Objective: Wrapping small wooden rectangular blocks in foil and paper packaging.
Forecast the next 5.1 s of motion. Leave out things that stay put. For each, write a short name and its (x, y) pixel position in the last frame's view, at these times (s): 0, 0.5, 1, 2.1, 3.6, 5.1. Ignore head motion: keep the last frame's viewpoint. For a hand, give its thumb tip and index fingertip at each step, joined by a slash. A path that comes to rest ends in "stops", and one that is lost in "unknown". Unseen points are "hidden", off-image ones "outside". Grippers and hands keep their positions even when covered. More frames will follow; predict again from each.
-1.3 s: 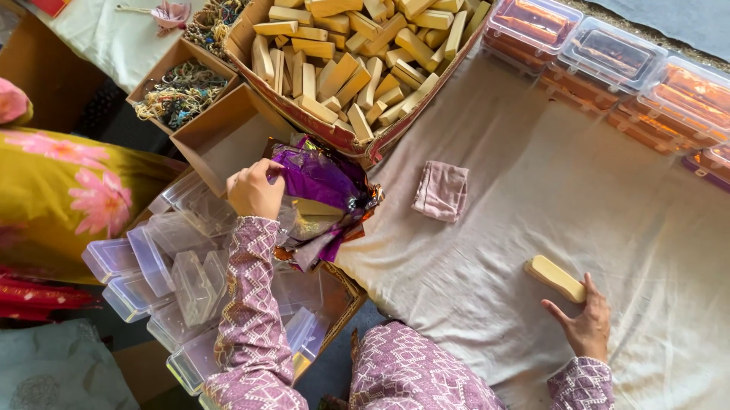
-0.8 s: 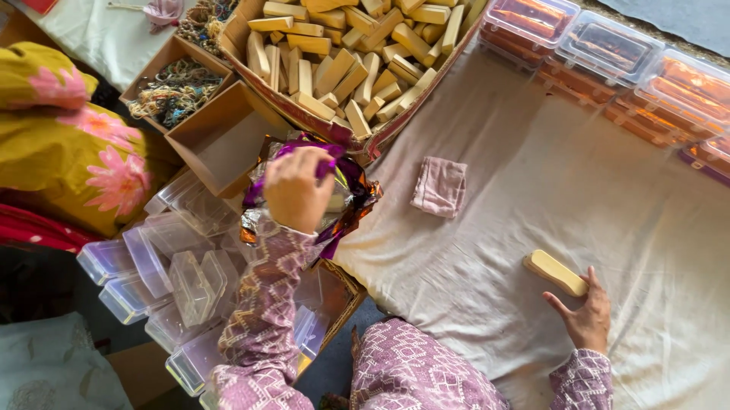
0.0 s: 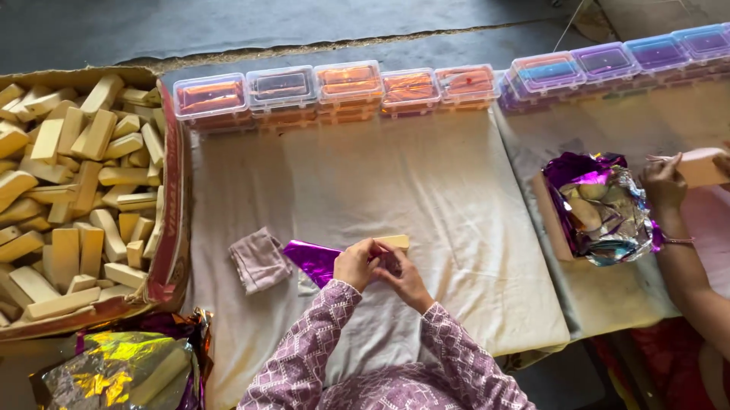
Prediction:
small wooden block: (390, 243) (390, 243) (390, 243) (390, 243) (384, 247) (383, 258)
purple and silver foil sheet: (316, 261) (369, 280) (345, 261) (337, 228) (367, 228) (367, 228)
left hand: (379, 259)/(376, 251) (361, 267)/(365, 255) (390, 290)/(380, 286) (336, 257)/(334, 257) (412, 293)/(400, 261) (372, 267)/(373, 250)
right hand: (374, 271)/(377, 241) (398, 258)/(391, 249) (396, 260)/(395, 250) (379, 275)/(386, 253) (384, 256)/(383, 240) (383, 269)/(380, 251)

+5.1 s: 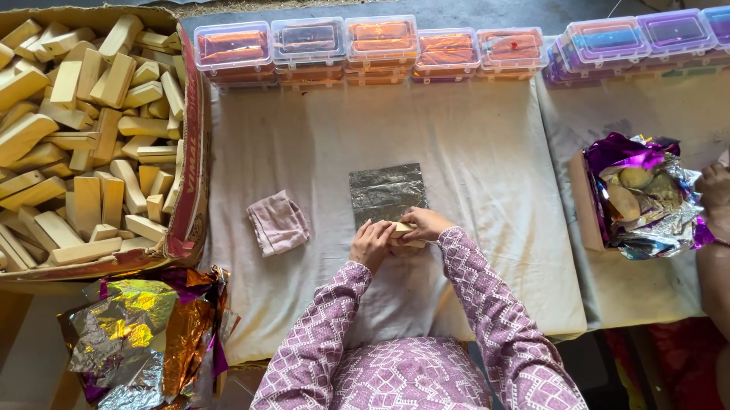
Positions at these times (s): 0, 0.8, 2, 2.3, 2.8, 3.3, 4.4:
left hand: (390, 241)/(393, 223) (387, 245)/(387, 217) (386, 241)/(389, 220) (388, 240)/(387, 221) (390, 234)/(387, 225) (390, 224)/(387, 215) (386, 230)/(389, 215)

